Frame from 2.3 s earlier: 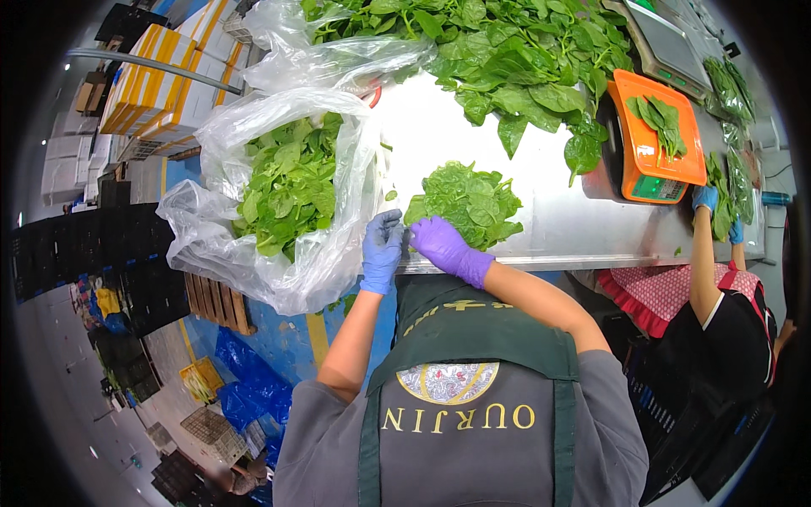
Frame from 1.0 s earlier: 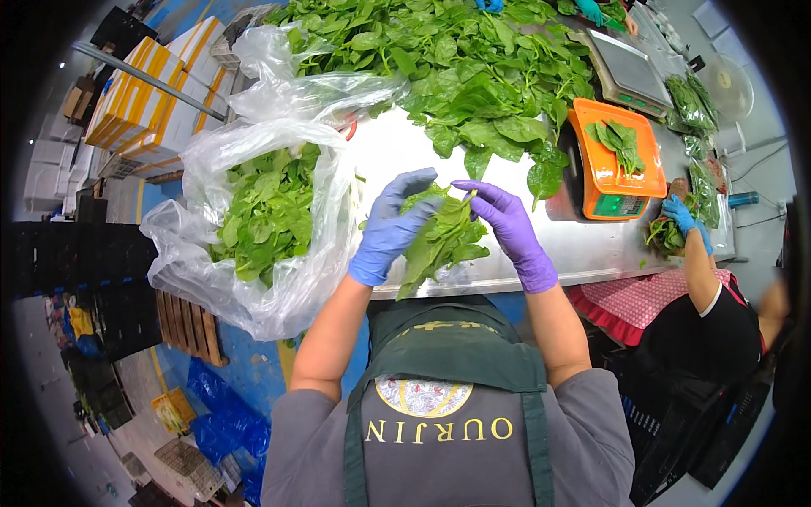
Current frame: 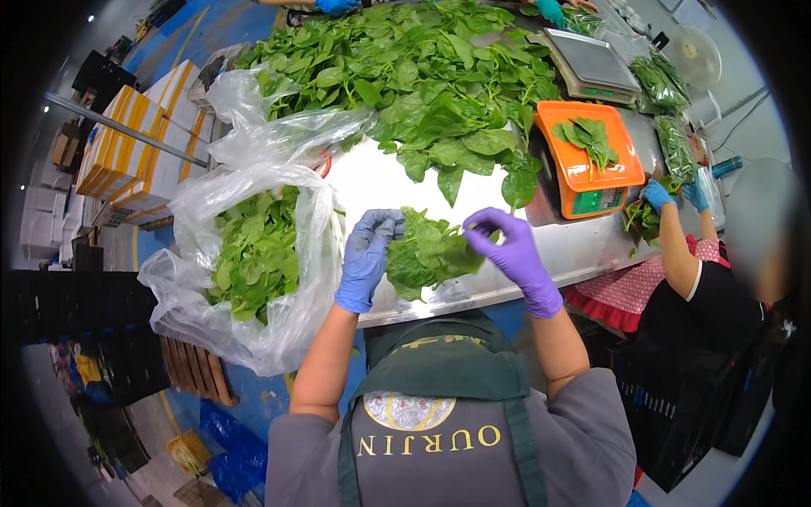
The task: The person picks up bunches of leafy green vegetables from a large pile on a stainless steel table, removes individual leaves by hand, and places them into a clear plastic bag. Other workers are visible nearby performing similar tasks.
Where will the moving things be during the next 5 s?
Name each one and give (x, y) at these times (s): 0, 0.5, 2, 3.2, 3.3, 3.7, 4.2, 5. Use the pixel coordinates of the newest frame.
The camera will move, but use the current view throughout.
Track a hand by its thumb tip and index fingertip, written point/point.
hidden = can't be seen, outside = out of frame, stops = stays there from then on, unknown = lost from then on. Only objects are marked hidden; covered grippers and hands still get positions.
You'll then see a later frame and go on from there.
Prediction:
leafy green sprig: (444, 247) (395, 205) (591, 140) stops
sprig with broad round leaves: hidden hidden (419, 235) (394, 216) (392, 212) (408, 209) (420, 211) (485, 163)
left hand: (391, 221)/(399, 215) (422, 228)/(427, 224) (403, 253)/(403, 241) (418, 254)/(408, 233) (413, 252)/(408, 235) (431, 248)/(426, 224) (434, 249)/(429, 233) (436, 256)/(435, 242)
right hand: (471, 233)/(470, 227) (455, 263)/(454, 251) (453, 232)/(454, 226) (476, 257)/(466, 249) (472, 254)/(465, 244) (456, 254)/(451, 237) (444, 241)/(443, 242) (469, 222)/(460, 222)

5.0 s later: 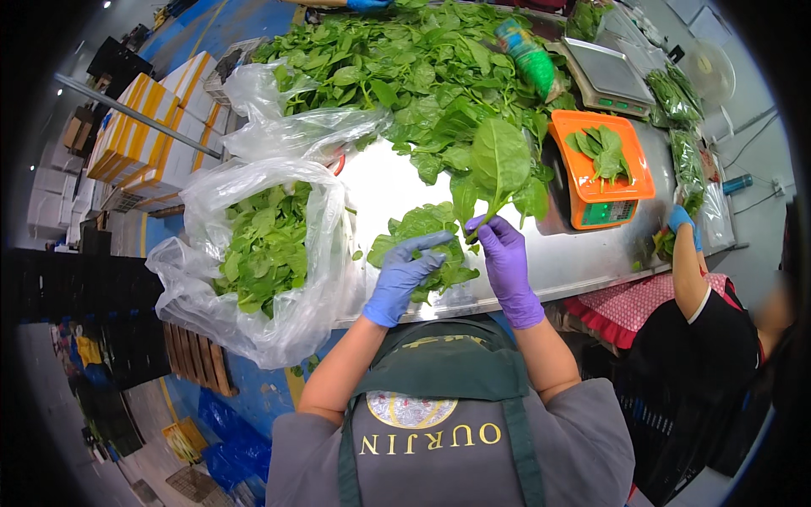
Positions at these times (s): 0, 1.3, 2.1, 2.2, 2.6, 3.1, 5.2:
sprig with broad round leaves: (498, 169) (603, 148) stops
large pale green leaf: hidden (420, 230) (431, 202) (433, 202) (334, 213) (242, 222) (242, 222)
sprig with long leaves: hidden hidden hidden hidden hidden (414, 249) (462, 245)
left hand: (445, 259)/(445, 245) (258, 240)/(246, 213) (368, 248)/(357, 218) (390, 247)/(385, 225) (336, 238)/(336, 227) (333, 252)/(341, 240) (416, 240)/(421, 238)
right hand: (480, 227)/(471, 226) (522, 203)/(526, 188) (464, 192)/(451, 185) (465, 194)/(450, 187) (483, 194)/(479, 188) (393, 262)/(396, 251) (447, 253)/(447, 252)

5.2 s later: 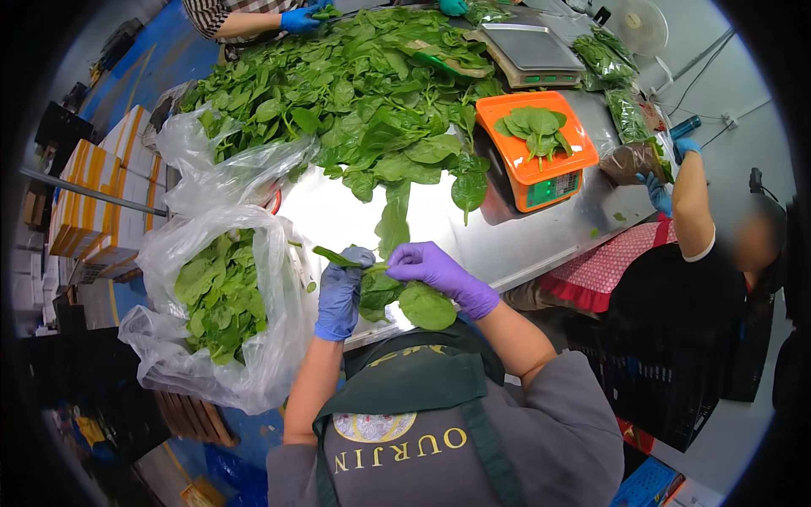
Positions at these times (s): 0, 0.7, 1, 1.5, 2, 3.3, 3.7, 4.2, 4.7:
oval green leaf: (340, 257) (231, 298) hidden hidden hidden hidden hidden hidden hidden
sprig with long leaves: (403, 260) (522, 128) (535, 136) (535, 136) (535, 136) hidden hidden hidden hidden
long-stemmed leafy sprig: hidden (365, 261) (365, 261) (366, 250) (452, 211) (530, 127) stops
small leafy sprig: hidden hidden hidden (377, 291) (377, 291) (395, 280) (381, 287) (377, 279) (388, 273)
left hand: (357, 266)/(362, 262) (233, 310)/(225, 303) (220, 298)/(189, 287) (293, 301)/(272, 281) (316, 301)/(297, 277) (383, 298)/(378, 279) (365, 290)/(364, 284) (370, 284)/(372, 282) (365, 263)/(371, 258)
right hand: (391, 271)/(391, 270) (510, 148)/(511, 135) (371, 302)/(367, 291) (354, 263)/(350, 262) (486, 190)/(486, 179) (412, 265)/(412, 259) (411, 263)/(410, 254) (412, 267)/(409, 253) (423, 252)/(417, 243)

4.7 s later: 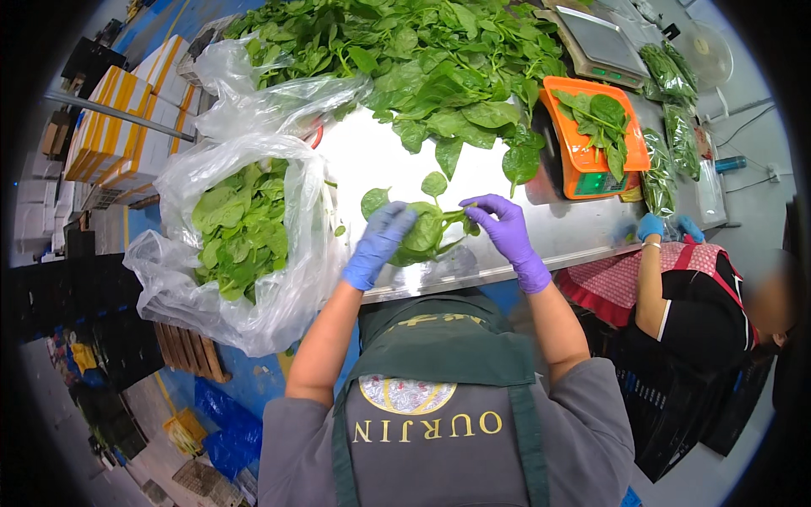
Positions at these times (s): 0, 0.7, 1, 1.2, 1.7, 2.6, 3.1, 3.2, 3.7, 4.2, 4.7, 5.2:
small leafy sprig: (431, 228) (607, 114) (614, 123) (599, 122) (599, 122) hidden hidden hidden hidden hidden hidden hidden
smooth oval green leaf: hidden (405, 244) (405, 244) (405, 244) (410, 239) (631, 115) (628, 124) (628, 124) hidden hidden hidden hidden
glossy green leaf: hidden hidden hidden hidden (397, 254) (377, 213) (374, 212) (373, 214) (375, 207) (338, 206) (348, 207) (353, 198)
dark round green leaf: (521, 164) (521, 164) (521, 164) (521, 164) (521, 164) (521, 164) (515, 167) (506, 171) (613, 114) hidden hidden hidden
veined oval green leaf: (375, 203) (375, 203) (375, 203) (375, 203) (375, 203) (375, 203) (375, 203) (375, 203) (375, 203) (375, 203) (455, 150) (583, 127)
left hand: (407, 214)/(413, 210) (361, 227)/(365, 223) (361, 231)/(365, 226) (360, 242)/(361, 234) (378, 242)/(385, 230) (369, 212)/(364, 207) (369, 211)/(362, 208) (370, 213)/(363, 210) (368, 211)/(373, 210) (346, 226)/(351, 223) (354, 229)/(361, 227) (353, 229)/(356, 226)
right hand: (470, 214)/(465, 203) (616, 133)/(613, 136) (633, 120)/(633, 123) (615, 132)/(628, 130) (435, 248)/(436, 241) (629, 137)/(634, 134) (506, 188)/(517, 190) (513, 188)/(520, 188) (618, 133)/(627, 129) (397, 189)/(391, 186) (468, 179)/(460, 180) (569, 149)/(567, 154)

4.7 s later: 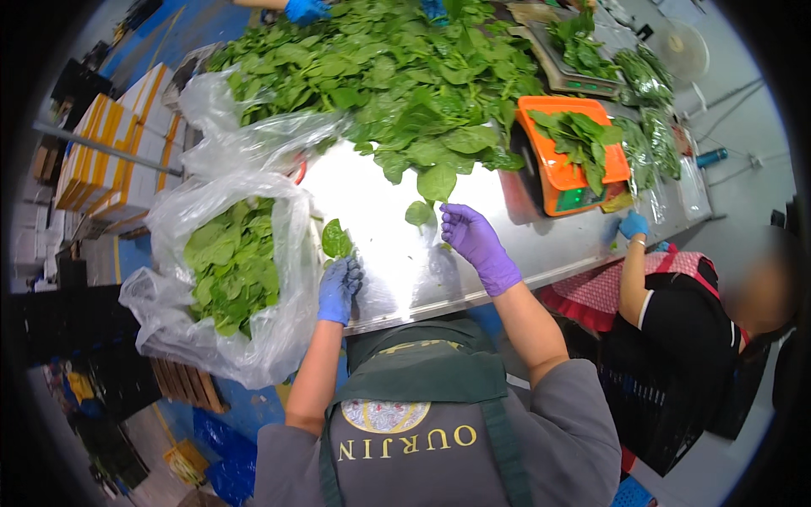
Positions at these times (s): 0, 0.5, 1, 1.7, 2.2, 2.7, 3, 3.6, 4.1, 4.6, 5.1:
clear crumpled plastic bag: (243, 137) (243, 137) (243, 137) (243, 137) (243, 137) (243, 137) (243, 137) (243, 137) (222, 149) (222, 179) (214, 172)
veined oval green leaf: (436, 181) (564, 151) (601, 138) hidden hidden hidden hidden hidden hidden hidden hidden
small round green leaf: (418, 213) (418, 213) (418, 213) (402, 225) hidden hidden hidden hidden hidden hidden hidden
pointed green leaf: (429, 184) (429, 184) (429, 184) (429, 184) (429, 189) (537, 145) hidden hidden hidden hidden hidden
left hand: (343, 261)/(349, 258) (341, 262)/(345, 259) (236, 287)/(231, 279) (363, 261)/(351, 240) (250, 252)/(219, 235) (285, 256)/(251, 231) (304, 259)/(268, 232) (274, 194)/(254, 158) (258, 151)/(245, 145) (238, 206)/(231, 197) (250, 178)/(243, 173)
right hand: (450, 207)/(443, 209) (547, 171)/(546, 175) (607, 151)/(614, 144) (393, 231)/(401, 228) (435, 190)/(445, 186) (550, 159)/(549, 157) (615, 148)/(609, 145) (401, 166)/(396, 164) (308, 155)/(293, 129) (344, 223)/(343, 216) (255, 147)/(237, 112)

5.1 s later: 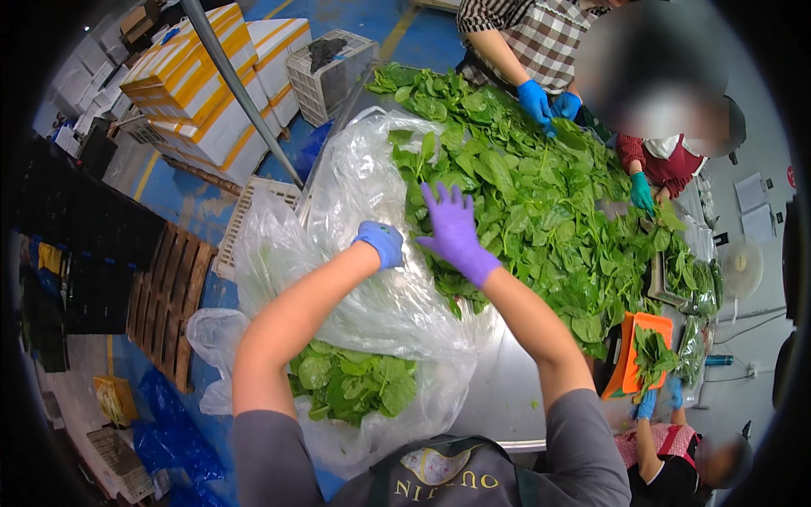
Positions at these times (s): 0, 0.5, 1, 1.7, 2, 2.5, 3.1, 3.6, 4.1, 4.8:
handful of green leaves: hidden (434, 196) (435, 204) (472, 281) (499, 351) (509, 384) stops
large-leaved green sprig: hidden hidden hidden hidden hidden hidden (504, 274) (552, 349) (581, 354) (651, 348)
left hand: (401, 265)/(389, 247) (389, 274)/(374, 260) (384, 273)/(373, 260) (414, 278)/(409, 254) (447, 320)/(449, 296) (464, 418)/(471, 394) (454, 444)/(455, 423) (492, 422)/(502, 402) (497, 424)/(502, 405) (499, 428)/(502, 407)
right hand: (426, 238)/(430, 187) (428, 218)/(424, 176) (435, 198)/(428, 185) (494, 291)/(480, 274) (506, 367)/(502, 348) (520, 388)/(520, 361) (506, 287)/(503, 283) (561, 362)/(568, 352) (582, 379)/(593, 370) (667, 359)/(666, 353)

